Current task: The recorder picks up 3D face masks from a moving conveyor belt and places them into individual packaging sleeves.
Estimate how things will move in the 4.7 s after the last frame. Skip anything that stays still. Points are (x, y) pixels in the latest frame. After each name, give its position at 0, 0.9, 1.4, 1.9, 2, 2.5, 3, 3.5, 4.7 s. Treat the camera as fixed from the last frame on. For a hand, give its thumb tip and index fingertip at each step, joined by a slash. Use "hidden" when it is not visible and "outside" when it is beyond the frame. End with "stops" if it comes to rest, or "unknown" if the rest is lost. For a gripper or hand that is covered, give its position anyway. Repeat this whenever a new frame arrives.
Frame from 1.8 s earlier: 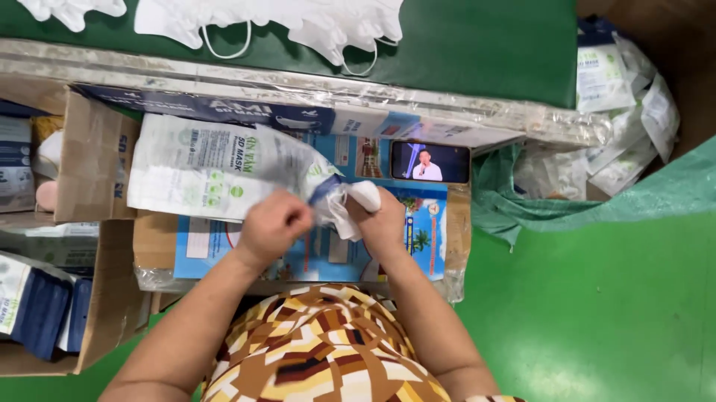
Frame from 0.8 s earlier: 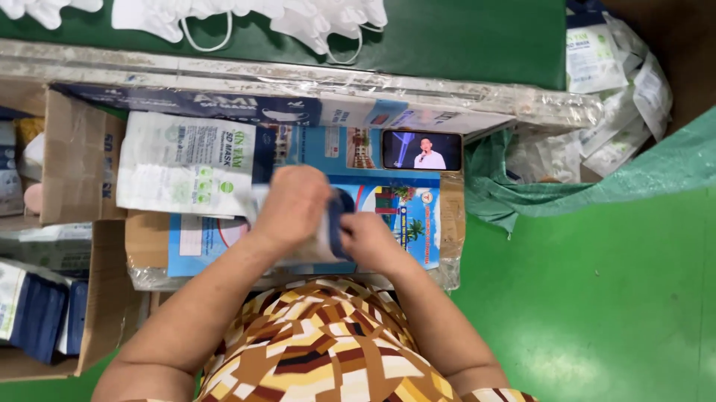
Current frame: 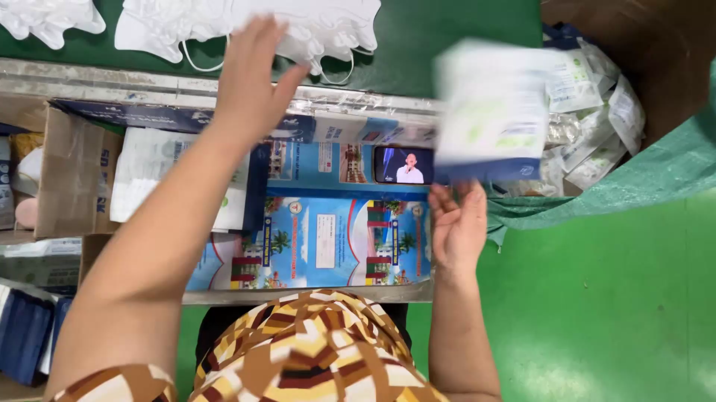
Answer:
white and blue mask pouch: (492, 112) (565, 83) stops
stack of white masks: (324, 28) (343, 194) (328, 212) (334, 224) (348, 244) (332, 216) (341, 211) (336, 215) hidden
white and blue mask pouch: (190, 179) (190, 179) (190, 179) (190, 179) (190, 179) (195, 179) (273, 187) (303, 249) (318, 252)
left hand: (310, 76)/(287, 30) (306, 211)/(286, 143) (314, 230)/(333, 177) (295, 219)/(306, 182) (269, 204)/(265, 172) (258, 187)/(254, 181) (312, 225)/(304, 222) (302, 205)/(298, 201) (321, 219)/(320, 210)
right hand: (468, 192)/(460, 174) (360, 214)/(366, 192) (327, 230)/(338, 198) (343, 236)/(336, 216) (372, 252)/(359, 235) (352, 228)/(342, 209) (331, 211)/(334, 201) (334, 235)/(327, 220) (351, 232)/(351, 227)

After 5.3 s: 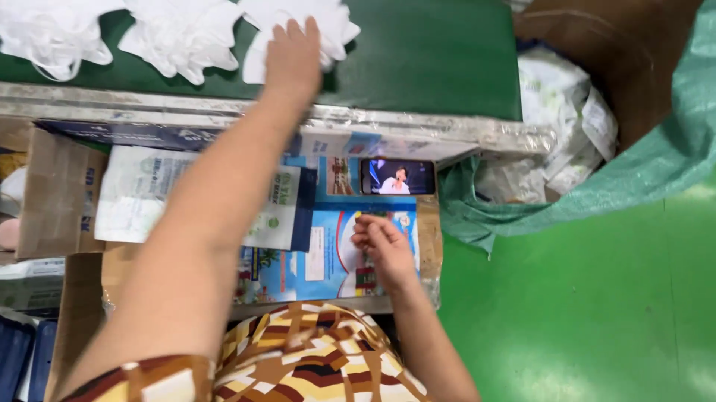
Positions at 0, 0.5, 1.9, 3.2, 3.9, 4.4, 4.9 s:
stack of white masks: (302, 33) (340, 206) (469, 291) (330, 234) hidden hidden hidden
white and blue mask pouch: (268, 207) (268, 207) (254, 203) (293, 271) (304, 278) (329, 230) (538, 86)
stack of white masks: (181, 36) (181, 36) (181, 36) (181, 36) (181, 36) (181, 36) (326, 56)
left hand: (308, 55)/(301, 13) (310, 219)/(311, 184) (303, 224)/(302, 198) (299, 223)/(296, 214) (322, 247)/(316, 241) (305, 188)/(305, 177) (314, 66)/(317, 47)
right hand: (373, 227)/(363, 220) (364, 218)/(373, 194) (391, 248)/(385, 232) (321, 260)/(315, 246) (328, 249)/(328, 244) (387, 230)/(386, 231) (402, 227)/(397, 215)

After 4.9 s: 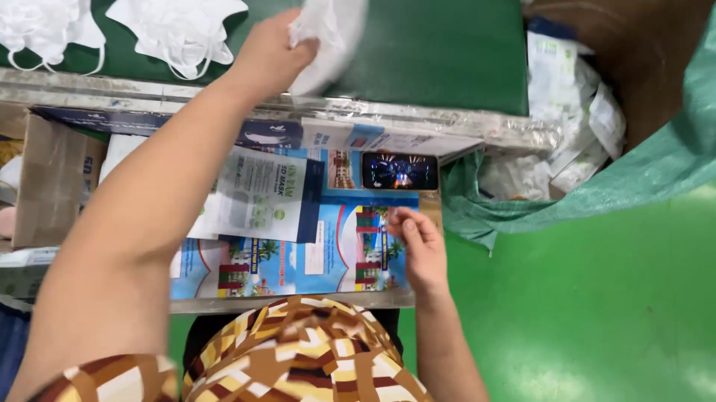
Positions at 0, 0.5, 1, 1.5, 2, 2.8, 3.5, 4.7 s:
stack of white masks: (329, 39) (345, 223) (333, 238) (342, 223) (338, 223) (405, 255) (347, 236) hidden
white and blue mask pouch: (266, 198) (266, 198) (266, 198) (266, 198) (266, 198) (256, 199) (292, 198) (308, 268)
left hand: (317, 53)/(320, 32) (315, 241)/(307, 171) (307, 232)/(337, 199) (321, 247)/(336, 190) (315, 232)/(338, 196) (302, 221)/(302, 203) (318, 236)/(308, 232) (327, 244)/(326, 235)
right hand: (406, 221)/(401, 209) (361, 233)/(381, 202) (334, 252)/(376, 206) (340, 243)/(364, 209) (329, 245)/(373, 210) (386, 244)/(383, 230) (343, 234)/(345, 221) (336, 245)/(335, 237)

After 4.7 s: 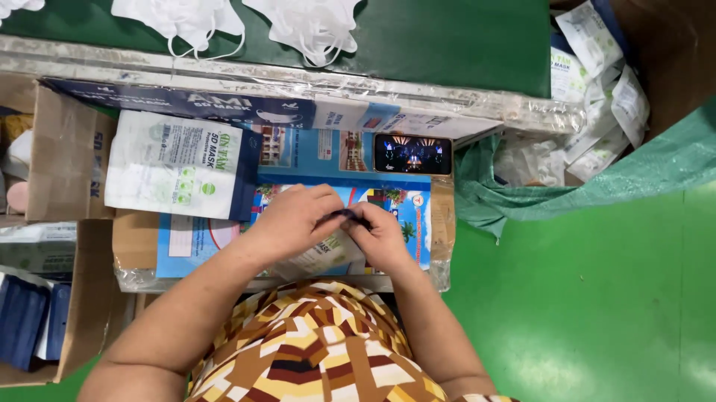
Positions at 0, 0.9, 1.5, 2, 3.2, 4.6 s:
white and blue mask pouch: (319, 243) (544, 43) stops
stack of white masks: (308, 25) (335, 33) (339, 195) (336, 212) (332, 208) hidden
white and blue mask pouch: (183, 165) (183, 165) (183, 165) (183, 165) (170, 163) (301, 246)
left hand: (339, 220)/(337, 210) (315, 43)/(317, 24) (306, 200)/(291, 150) (322, 222)/(345, 176) (238, 165)/(227, 167) (312, 214)/(311, 210)
right hand: (345, 222)/(345, 214) (412, 197)/(410, 178) (358, 206)/(386, 169) (331, 229)/(341, 194) (341, 228)/(337, 209) (330, 230)/(330, 213)

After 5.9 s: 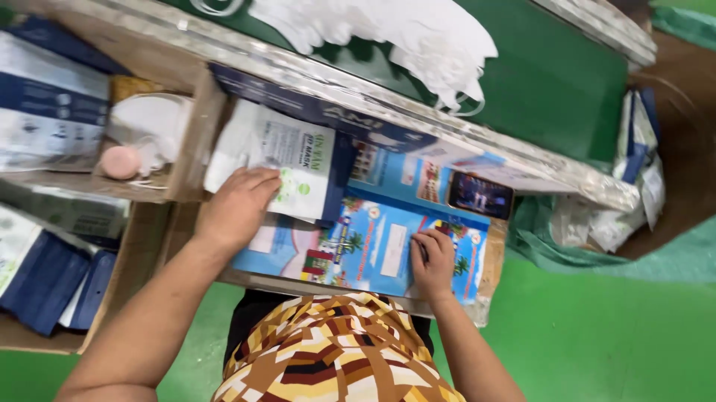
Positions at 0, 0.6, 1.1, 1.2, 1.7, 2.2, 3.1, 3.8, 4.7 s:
stack of white masks: (442, 50) (442, 50) (442, 50) (442, 50) (510, 127) (429, 247) (456, 276) (399, 254) (404, 252)
white and blue mask pouch: (285, 164) (280, 162) (289, 168) (289, 168) (289, 168) (289, 168) (278, 167) (316, 179) (367, 255)
left hand: (270, 198)/(280, 183) (281, 220)/(295, 184) (407, 123)/(410, 71) (441, 100)/(450, 35) (395, 132)/(405, 113) (366, 250)/(377, 186) (333, 196)/(335, 171) (346, 211)/(338, 209) (375, 222)/(371, 222)
right hand: (413, 243)/(415, 237) (410, 241)/(413, 235) (408, 241)/(411, 236) (409, 242)/(412, 237) (448, 232)/(447, 205) (378, 253)/(412, 207) (427, 252)/(419, 244) (375, 250)/(377, 228) (372, 265)/(369, 252)

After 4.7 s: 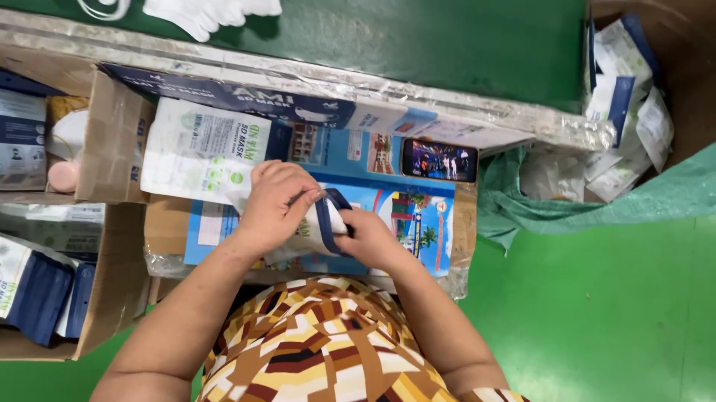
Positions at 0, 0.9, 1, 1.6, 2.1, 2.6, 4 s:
white and blue mask pouch: (304, 227) (355, 200) (448, 131) (565, 41) stops
stack of white masks: (210, 13) (210, 13) (210, 13) (379, 50) (345, 203) (346, 206) (319, 204)
white and blue mask pouch: (213, 148) (213, 148) (213, 148) (213, 148) (213, 148) (213, 148) (265, 154)
left hand: (318, 195)/(314, 195) (333, 165)/(329, 151) (337, 108)/(329, 77) (359, 60)/(366, 34) (321, 219)/(320, 151) (332, 223)/(350, 180) (299, 186)/(294, 183)
right hand: (335, 241)/(331, 229) (404, 203)/(400, 212) (452, 188)/(440, 190) (435, 191)/(432, 170) (356, 226)/(379, 181) (348, 224)/(358, 198) (334, 216)/(334, 194)

